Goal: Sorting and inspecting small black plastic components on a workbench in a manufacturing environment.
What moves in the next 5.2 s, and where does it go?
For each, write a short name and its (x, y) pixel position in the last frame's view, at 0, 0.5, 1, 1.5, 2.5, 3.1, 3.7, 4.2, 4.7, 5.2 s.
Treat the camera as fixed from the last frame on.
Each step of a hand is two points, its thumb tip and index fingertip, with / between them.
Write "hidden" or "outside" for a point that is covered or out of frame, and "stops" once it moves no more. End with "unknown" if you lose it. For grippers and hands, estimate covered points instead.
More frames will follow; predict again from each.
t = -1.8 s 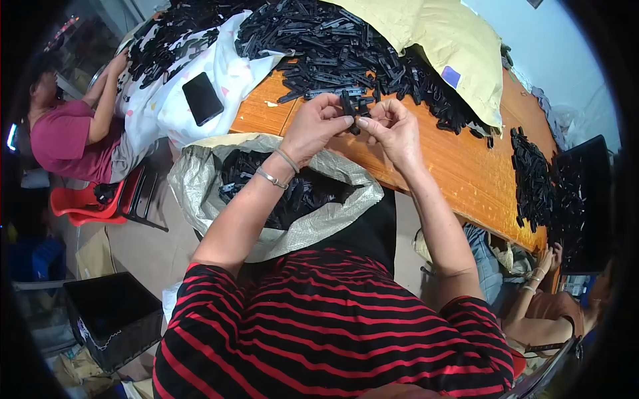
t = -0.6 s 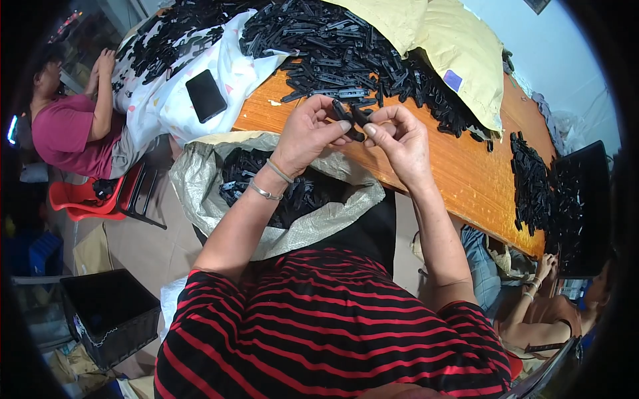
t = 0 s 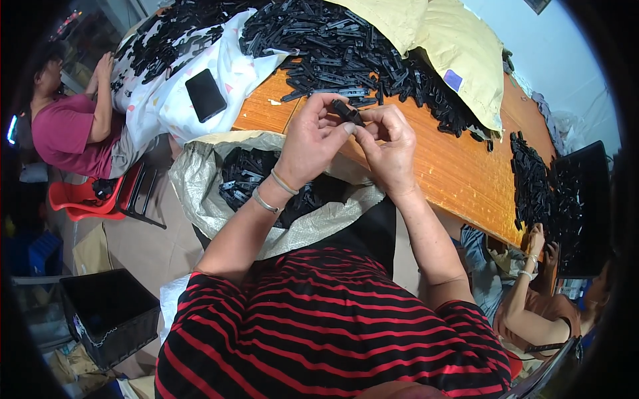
long black plastic clip piece: (342, 111) (343, 119) (306, 155) hidden hidden hidden hidden hidden hidden hidden
short black plastic clip piece: (351, 116) (347, 118) (308, 155) hidden hidden hidden hidden hidden hidden hidden
long black plastic clip piece: hidden hidden (371, 113) (371, 113) (363, 125) (367, 119) (364, 120) (362, 114) stops
short black plastic clip piece: hidden hidden hidden hidden (391, 124) (389, 117) (376, 120) (370, 115) (366, 115) (360, 113)
left hand: (352, 123)/(347, 101) (350, 128)/(349, 110) (313, 163)/(309, 157) (365, 119)/(366, 116) (357, 128)/(358, 119) (359, 122)/(360, 116) (363, 119)/(365, 107) (364, 119)/(363, 108) (368, 122)/(367, 101) (366, 124)/(364, 111)
right hand: (356, 126)/(363, 118) (346, 132)/(360, 116) (301, 181)/(313, 167) (400, 96)/(400, 89) (396, 129)/(397, 119) (394, 123)/(395, 112) (376, 126)/(378, 119) (369, 123)/(374, 116) (369, 127)/(374, 118) (363, 129)/(368, 116)

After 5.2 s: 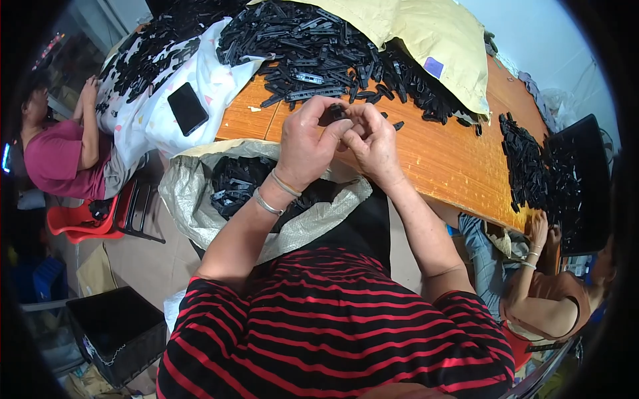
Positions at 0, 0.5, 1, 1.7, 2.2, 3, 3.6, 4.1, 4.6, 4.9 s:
long black plastic clip piece: hidden (330, 109) (332, 109) (347, 110) (340, 114) (338, 105) (320, 119) hidden hidden hidden
short black plastic clip piece: hidden (377, 119) (377, 119) (352, 104) (356, 106) (341, 109) (322, 118) hidden hidden hidden
short black plastic clip piece: (396, 127) (396, 127) (396, 127) (396, 127) (396, 127) (396, 127) (396, 127) (395, 122) (395, 121) (386, 119)
left hand: (344, 122)/(341, 109) (292, 170)/(287, 174) (332, 113)/(328, 107) (353, 119)/(348, 96) (342, 114)/(343, 100) (346, 117)/(342, 91) (332, 124)/(331, 113) (294, 134)/(293, 124) (325, 98)/(326, 88) (324, 98)/(323, 90)
right hand: (343, 126)/(347, 113) (304, 181)/(309, 169) (383, 122)/(380, 114) (354, 111)/(357, 104) (358, 111)/(360, 103) (350, 120)/(354, 104) (324, 139)/(334, 128) (387, 127)/(398, 124) (401, 127)/(405, 119) (394, 126)/(400, 118)

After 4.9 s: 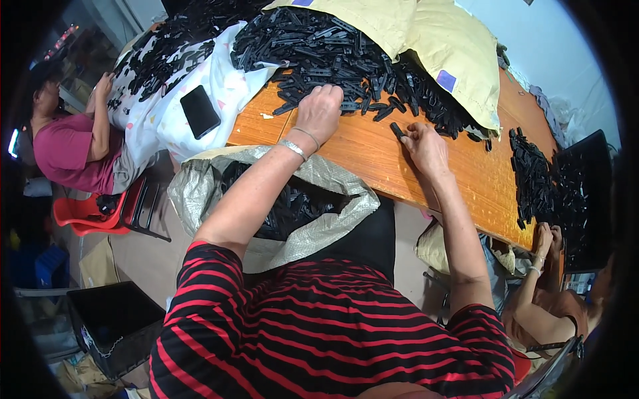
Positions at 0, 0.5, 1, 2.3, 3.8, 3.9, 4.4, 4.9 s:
long black plastic clip piece: hidden (358, 122) (352, 112) (355, 120) (344, 113) (345, 112) (347, 124) hidden
short black plastic clip piece: (397, 132) (378, 113) (367, 110) (359, 125) (349, 117) (350, 117) (352, 127) hidden
left hand: (337, 107)/(337, 99) (342, 118)/(344, 114) (359, 120)/(356, 105) (362, 135)/(359, 103) (350, 125)/(348, 102) (356, 128)/(351, 103) (351, 133)/(350, 113) (314, 156)/(315, 151)
right hand: (405, 139)/(412, 130) (379, 121)/(387, 117) (371, 117)/(375, 110) (354, 134)/(363, 114) (362, 127)/(357, 107) (363, 127)/(357, 106) (348, 137)/(357, 119) (311, 181)/(332, 173)

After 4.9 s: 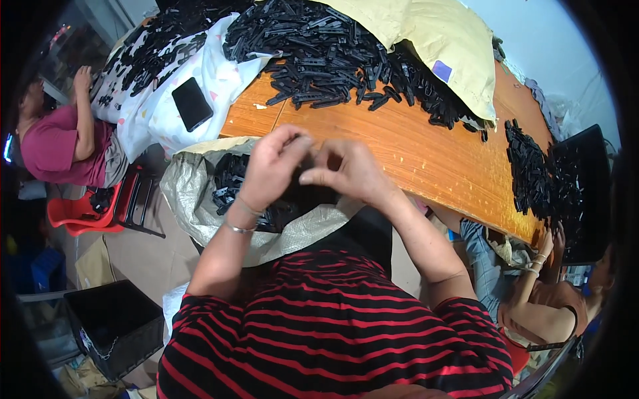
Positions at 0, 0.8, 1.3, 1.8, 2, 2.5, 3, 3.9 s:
long black plastic clip piece: hidden (335, 106) (329, 118) (333, 132) (331, 133) (330, 120) (339, 120) (338, 119)
short black plastic clip piece: hidden hidden (359, 111) (363, 127) (364, 141) (366, 147) (351, 117) (349, 117)
left hand: (309, 146)/(311, 141) (329, 105)/(324, 103) (333, 124)/(322, 115) (330, 135)/(325, 127) (326, 137)/(322, 129) (326, 132)/(324, 120) (344, 126)/(343, 115) (343, 125)/(342, 114)
right hand: (307, 172)/(327, 163) (371, 106)/(373, 98) (364, 119)/(368, 109) (362, 131)/(368, 126) (371, 134)/(372, 125) (371, 152)/(376, 140) (350, 125)/(360, 120) (353, 128)/(359, 122)

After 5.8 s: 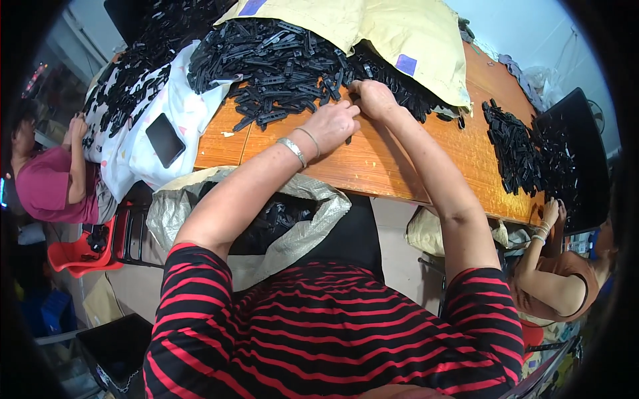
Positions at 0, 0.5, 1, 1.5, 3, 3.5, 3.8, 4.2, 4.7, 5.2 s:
short black plastic clip piece: hidden (351, 108) (336, 122) (335, 123) hidden hidden hidden hidden hidden hidden
long black plastic clip piece: hidden hidden hidden hidden hidden hidden (299, 140) (306, 154) (306, 154) (318, 162)
left hand: (348, 128)/(351, 127) (336, 118)/(337, 110) (330, 127)/(330, 117) (329, 128)/(332, 115) (258, 183)/(258, 172) (269, 121)/(276, 108) (300, 137)/(301, 127) (303, 143)/(306, 131) (314, 148)/(315, 144) (319, 155)/(320, 151)
right hand: (357, 100)/(352, 89) (356, 106)/(360, 103) (334, 129)/(337, 118) (334, 129)/(335, 118) (361, 102)/(366, 86) (363, 126)/(368, 115) (352, 128)/(353, 118) (350, 126)/(352, 113) (354, 157)/(357, 149) (354, 155)/(358, 147)

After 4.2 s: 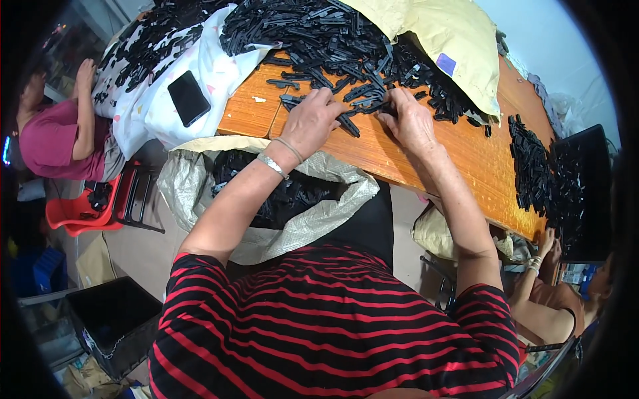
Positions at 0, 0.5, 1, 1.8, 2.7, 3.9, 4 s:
long black plastic clip piece: (347, 124) (347, 124) (364, 141) (342, 119) (334, 151) hidden hidden
short black plastic clip piece: hidden (377, 139) (379, 136) (359, 121) (331, 141) hidden hidden
short black plastic clip piece: hidden hidden hidden hidden (402, 135) (385, 141) (388, 141)
left hand: (335, 121)/(341, 109) (347, 127)/(348, 124) (351, 136)/(351, 132) (350, 129)/(349, 105) (344, 150)/(339, 139) (348, 117)/(353, 110) (349, 120)/(354, 109)
right hand: (384, 112)/(389, 100) (383, 144)/(388, 136) (384, 142)/(389, 134) (362, 132)/(365, 122) (332, 157)/(341, 140) (390, 146)/(392, 136) (391, 146)/(394, 135)

